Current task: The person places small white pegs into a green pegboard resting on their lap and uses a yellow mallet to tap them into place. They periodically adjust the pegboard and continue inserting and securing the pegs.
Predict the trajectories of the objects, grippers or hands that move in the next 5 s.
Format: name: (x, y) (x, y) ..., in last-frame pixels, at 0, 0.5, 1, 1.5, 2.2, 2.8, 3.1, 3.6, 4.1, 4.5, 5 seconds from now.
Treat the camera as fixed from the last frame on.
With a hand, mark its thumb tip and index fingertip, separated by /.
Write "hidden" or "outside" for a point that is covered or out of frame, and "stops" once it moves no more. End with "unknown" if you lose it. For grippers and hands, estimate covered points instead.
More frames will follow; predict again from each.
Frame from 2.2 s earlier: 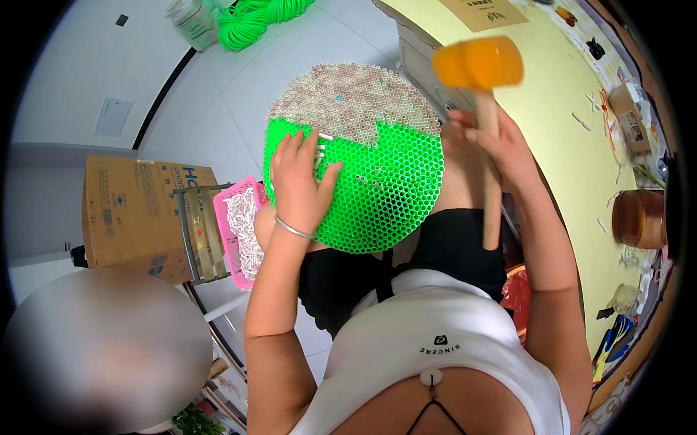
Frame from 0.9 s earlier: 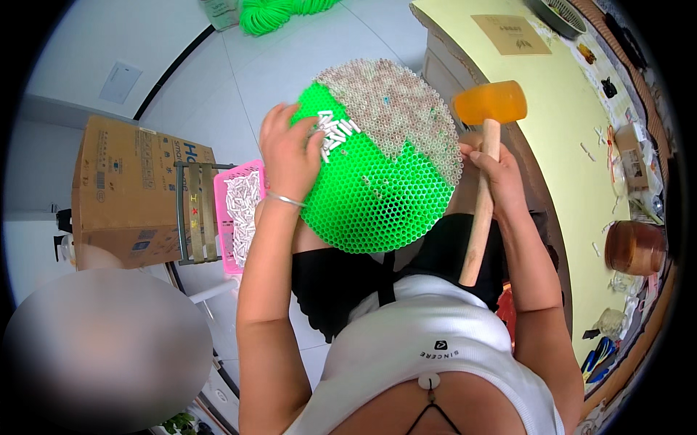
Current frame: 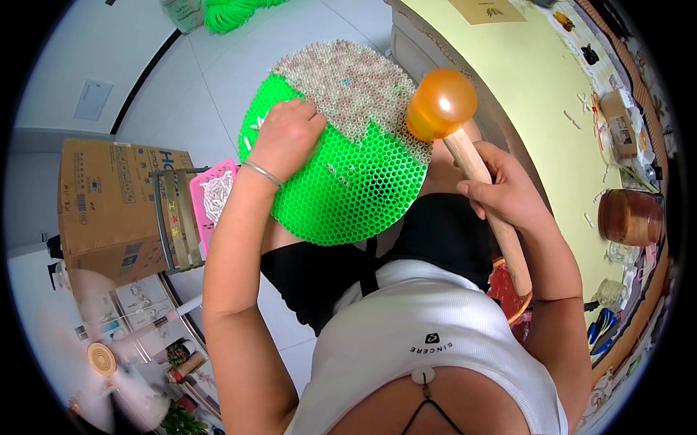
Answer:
yellow mallet with wooden handle: (458, 141) (466, 139) (455, 139) (439, 132) (439, 134) (436, 134) (434, 135) (430, 123) (428, 130) stops
small white peg: hidden hidden hidden hidden hidden hidden hidden (302, 120) (359, 122) hidden hidden
left hand: (314, 130)/(314, 126) (370, 123)/(369, 117) (369, 123)/(369, 118) (339, 112)/(336, 101) (297, 124)/(295, 113) (369, 127)/(369, 120) (369, 126)/(370, 117) (299, 129)/(297, 119) (354, 131)/(353, 119) (367, 128)/(367, 122) (366, 130)/(364, 124)
right hand: (459, 186)/(459, 172) (469, 182)/(463, 151) (458, 187)/(452, 146) (445, 177)/(439, 130) (441, 172)/(435, 140) (438, 174)/(431, 141) (437, 177)/(430, 140) (430, 160)/(427, 130) (429, 168)/(426, 132) stops

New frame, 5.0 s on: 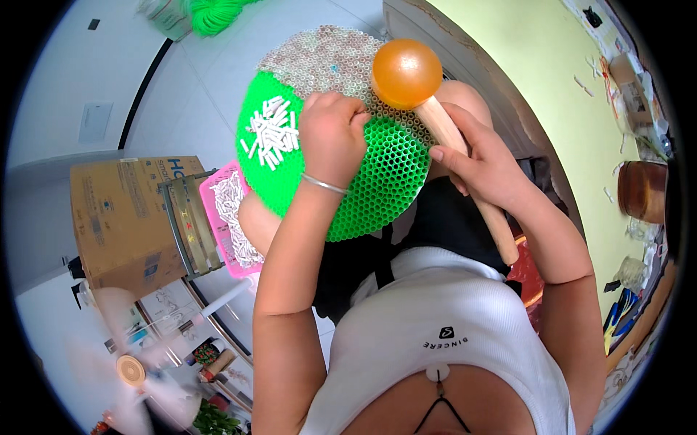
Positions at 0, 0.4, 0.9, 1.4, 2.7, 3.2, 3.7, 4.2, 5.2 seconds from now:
yellow mallet with wooden handle: (430, 112) (401, 126) (435, 118) (432, 123) (434, 120) (433, 125) (425, 126) (432, 119) (427, 129)
left hand: (363, 117)/(360, 112) (292, 122)/(286, 113) (282, 125)/(279, 117) (345, 123)/(342, 112) (287, 131)/(289, 125) (360, 126)/(362, 117) (353, 129)/(353, 119) (285, 116)/(285, 106) (361, 132)/(359, 126)
right hand: (433, 153)/(427, 115) (414, 158)/(405, 108) (437, 159)/(430, 125) (435, 163)/(428, 126) (437, 160)/(429, 129) (436, 166)/(428, 133) (429, 174)/(419, 135) (431, 159)/(426, 133) (429, 169)/(423, 143)

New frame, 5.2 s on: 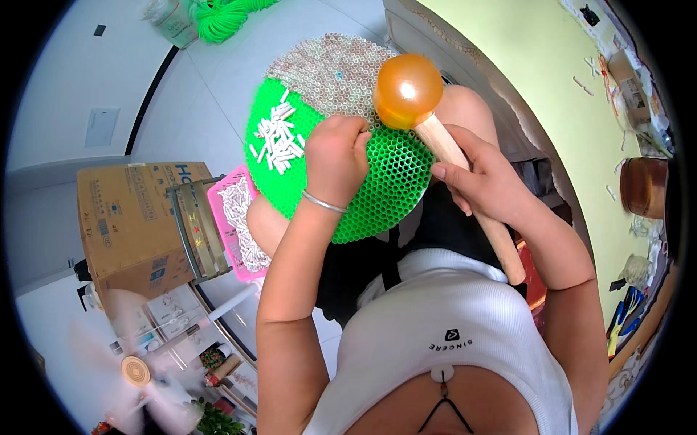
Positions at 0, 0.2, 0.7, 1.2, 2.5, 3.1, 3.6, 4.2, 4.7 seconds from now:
yellow mallet with wooden handle: (430, 129) (428, 127) (405, 132) (448, 127) (444, 122) (430, 135) (443, 125) (441, 130) (442, 131)
left hand: (366, 134)/(364, 129) (366, 129)/(365, 124) (297, 148)/(299, 139) (373, 128)/(371, 120) (363, 129)/(363, 118) (309, 123)/(301, 115) (294, 134)/(295, 127) (371, 131)/(371, 124) (375, 133)/(376, 126)
right hand: (433, 168)/(427, 144) (432, 169)/(426, 143) (411, 172)/(406, 145) (451, 168)/(442, 144) (446, 160)/(440, 139) (428, 175)/(424, 137) (445, 161)/(441, 142) (443, 166)/(438, 142) (443, 168)/(439, 143)

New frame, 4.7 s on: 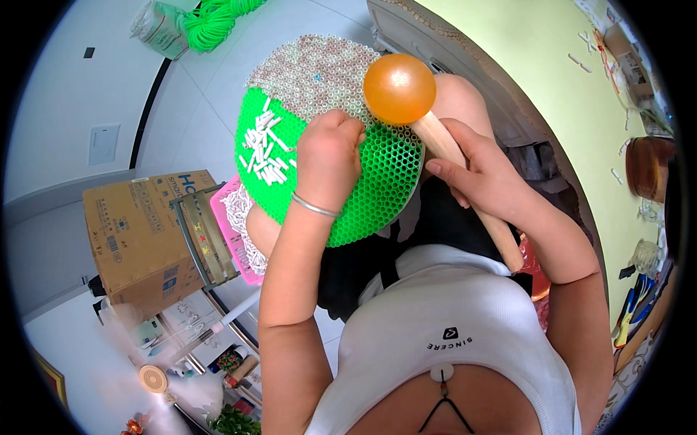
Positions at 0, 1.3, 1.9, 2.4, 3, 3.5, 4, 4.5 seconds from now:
yellow mallet with wooden handle: (426, 126) (421, 128) (422, 129) (393, 152) (416, 129) (418, 129) (396, 138) (425, 122)
left hand: (359, 134)/(359, 127) (346, 137)/(345, 132) (353, 141)/(353, 143) (279, 159)/(279, 147) (344, 143)/(342, 139) (346, 142)/(346, 137) (315, 145)/(310, 136) (301, 158)/(296, 150)
right hand: (429, 166)/(425, 139) (427, 169)/(420, 147) (426, 171)/(421, 145) (397, 180)/(391, 145) (422, 169)/(416, 147) (423, 171)/(418, 147) (411, 189)/(398, 149) (426, 165)/(422, 143)

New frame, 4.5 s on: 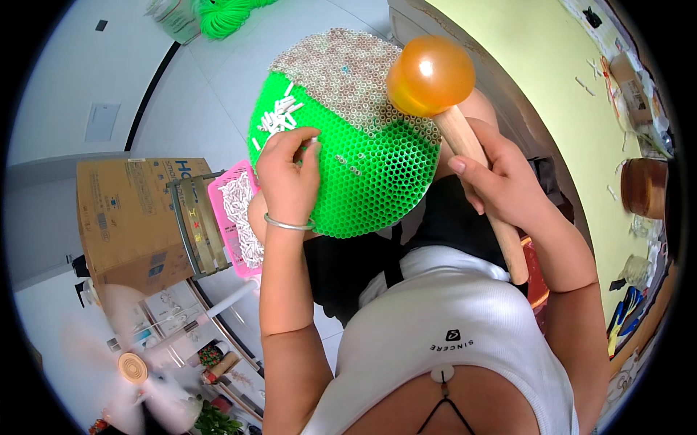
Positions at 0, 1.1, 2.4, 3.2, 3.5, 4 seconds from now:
yellow mallet with wooden handle: (450, 121) (422, 128) (419, 138) (451, 132) (447, 130) (428, 134)
left hand: (318, 146)/(315, 138) (295, 139)/(289, 130) (294, 153)/(284, 149) (381, 128)/(382, 120) (386, 125)/(386, 120) (296, 159)/(286, 156)
right hand: (450, 160)/(443, 141) (429, 167)/(428, 148) (427, 179)/(428, 154) (454, 171)/(446, 149) (451, 171)/(445, 150) (435, 173)/(434, 156)

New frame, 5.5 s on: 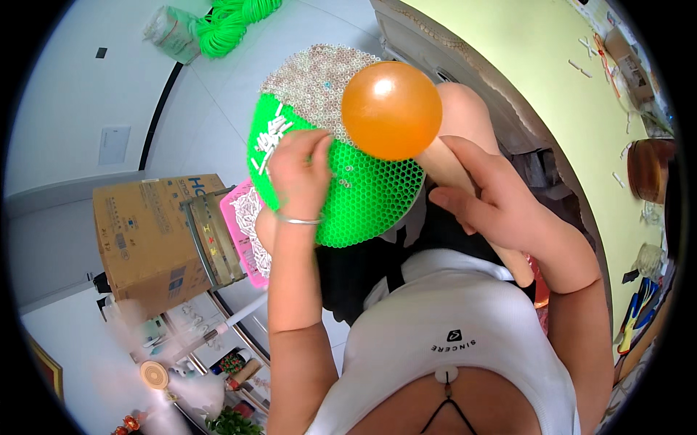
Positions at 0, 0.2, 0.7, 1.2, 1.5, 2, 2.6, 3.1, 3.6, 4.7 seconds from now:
yellow mallet with wooden handle: (431, 154) (416, 144) (440, 125) (431, 134) (419, 141) (445, 133) (445, 133) (442, 135) (431, 145) (444, 141)
small white peg: hidden (299, 170) (382, 130) hidden hidden hidden hidden hidden hidden hidden
left hand: (327, 142)/(325, 132) (290, 170)/(291, 162) (377, 133)/(376, 126) (382, 139)/(378, 130) (275, 167)/(272, 158) (275, 168)/(275, 161) (385, 135)/(380, 130) (390, 136)/(387, 131) (349, 146)/(340, 134) (383, 136)/(380, 130)
right hand: (433, 192)/(426, 158) (423, 171)/(422, 146) (445, 165)/(439, 151) (440, 178)/(434, 157) (428, 171)/(428, 154) (451, 174)/(445, 159) (449, 171)/(443, 157) (447, 171)/(444, 157) (436, 189)/(433, 167) (447, 180)/(443, 168)

